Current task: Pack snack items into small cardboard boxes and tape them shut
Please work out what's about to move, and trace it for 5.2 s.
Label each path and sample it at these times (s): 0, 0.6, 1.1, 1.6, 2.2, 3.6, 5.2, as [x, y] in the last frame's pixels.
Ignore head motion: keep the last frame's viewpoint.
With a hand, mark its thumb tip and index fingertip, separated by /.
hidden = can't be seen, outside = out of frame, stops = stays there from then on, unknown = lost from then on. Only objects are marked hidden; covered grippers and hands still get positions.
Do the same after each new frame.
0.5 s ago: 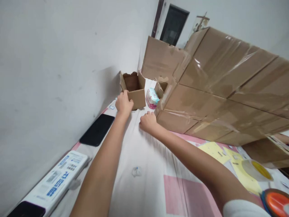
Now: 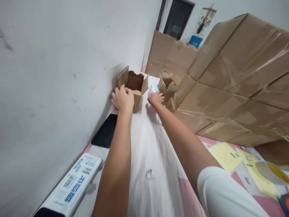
small cardboard box: [134, 89] [134, 91] [139, 96] [167, 130] [217, 188] [219, 194] outside
pink and teal snack pack: [154, 92] [152, 99] [236, 201] outside outside outside hidden
left hand: [127, 90]/[125, 86] [125, 92]/[126, 91] [120, 90]/[122, 85] unknown
right hand: [150, 98]/[158, 93] [149, 101]/[158, 99] [233, 210]/[230, 191] outside/[264, 207] [268, 198]/[253, 186] outside/[257, 203] unknown

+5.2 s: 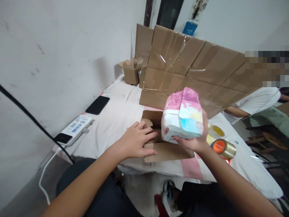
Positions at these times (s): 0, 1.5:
small cardboard box: [165, 145] [159, 128]
left hand: [157, 154]/[158, 136] [143, 132]/[144, 130]

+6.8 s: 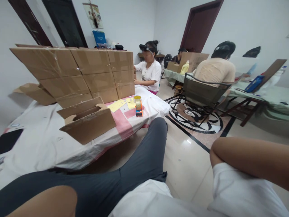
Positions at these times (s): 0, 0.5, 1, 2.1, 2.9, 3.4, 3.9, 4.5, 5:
small cardboard box: [88, 122] [88, 122] [88, 122] [94, 118] [96, 118] stops
orange and blue tape dispenser: [139, 108] [139, 108] [139, 108] [139, 108] [136, 108] [137, 104] [140, 102] stops

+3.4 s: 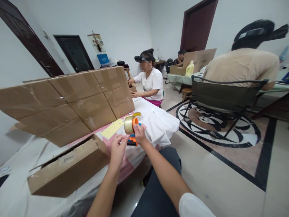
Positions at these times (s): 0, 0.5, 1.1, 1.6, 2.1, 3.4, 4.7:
orange and blue tape dispenser: [131, 130] [135, 127] [135, 128] [136, 127] stops
left hand: [128, 135]/[128, 139] [132, 146]/[131, 153] [131, 148]/[131, 153] [134, 149]/[135, 155] [135, 147]/[136, 154] [113, 159]/[111, 157] [89, 156]/[80, 152]
right hand: [135, 124]/[135, 131] [140, 120]/[139, 128] [137, 122]/[136, 127] unknown

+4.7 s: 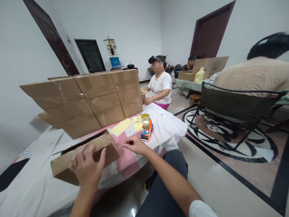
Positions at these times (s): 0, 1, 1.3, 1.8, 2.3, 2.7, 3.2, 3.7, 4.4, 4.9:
small cardboard box: [85, 157] [95, 153] [97, 153] [99, 153] [98, 152] [95, 154] [99, 153] [102, 154] [100, 152] [147, 106]
left hand: [104, 149]/[96, 144] [107, 149]/[103, 142] [110, 150]/[107, 144] [96, 157]/[94, 148] [96, 158]/[85, 144] [96, 159]/[81, 145] [95, 160]/[96, 150] [95, 162]/[96, 152] [99, 159]/[106, 145] [122, 157]/[123, 146]
right hand: [122, 146]/[124, 148] [124, 133]/[126, 131] [118, 125]/[122, 126] [108, 125]/[110, 127] [96, 138]/[99, 139] [89, 136]/[93, 139] [96, 141]/[101, 140] [105, 137]/[111, 133] [115, 160]/[113, 136] [152, 115]/[162, 107]

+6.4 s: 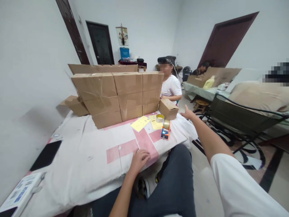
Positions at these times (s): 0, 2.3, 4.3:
small cardboard box: [77, 105] [59, 114] [61, 125]
white snack pack: hidden [79, 101] [142, 130]
left hand: [149, 156]/[150, 158] [73, 125]/[49, 130] [79, 133]/[52, 138]
right hand: [181, 110]/[187, 108] [90, 132]/[91, 131] [146, 138]/[148, 134]

